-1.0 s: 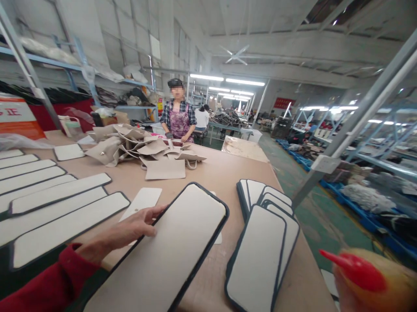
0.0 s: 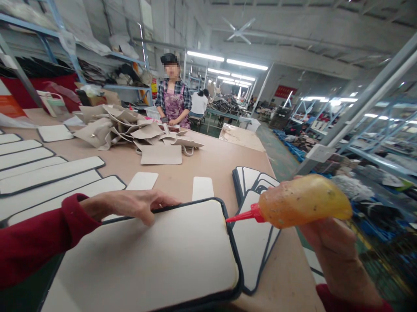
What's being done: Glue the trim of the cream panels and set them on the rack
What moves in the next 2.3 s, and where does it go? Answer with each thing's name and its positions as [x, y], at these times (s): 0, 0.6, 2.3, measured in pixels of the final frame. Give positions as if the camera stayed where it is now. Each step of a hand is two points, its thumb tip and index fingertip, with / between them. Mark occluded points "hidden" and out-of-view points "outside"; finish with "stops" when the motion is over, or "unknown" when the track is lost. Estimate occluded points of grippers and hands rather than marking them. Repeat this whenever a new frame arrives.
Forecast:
glue bottle with red nozzle: [300, 203] [308, 211] [334, 248]
cream panel with dark trim: [147, 260] [143, 271] [161, 242]
left hand: [155, 228]/[191, 221] [148, 233]/[188, 228] [154, 219]/[188, 199]
right hand: [324, 210]/[306, 189] [334, 215]/[306, 184] [356, 252]/[341, 231]

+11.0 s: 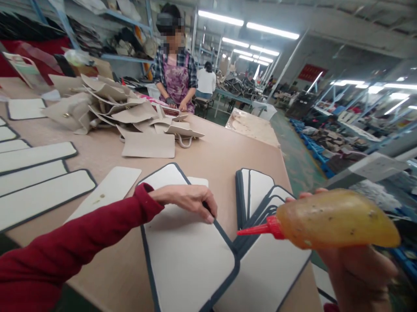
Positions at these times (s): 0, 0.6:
glue bottle with red nozzle: [329, 221] [324, 241]
cream panel with dark trim: [186, 247] [179, 274]
left hand: [213, 222]/[215, 228] [220, 251]/[220, 251]
right hand: [369, 233]/[330, 194] [367, 253]/[309, 203]

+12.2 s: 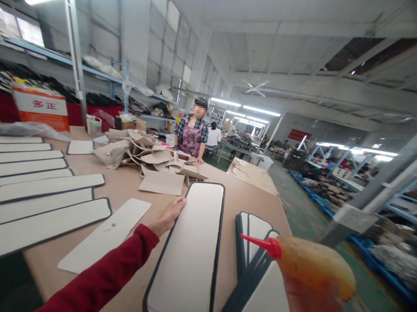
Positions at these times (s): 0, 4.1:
cream panel with dark trim: [191, 250] [219, 234]
left hand: [192, 200]/[187, 203] [190, 252]/[193, 244]

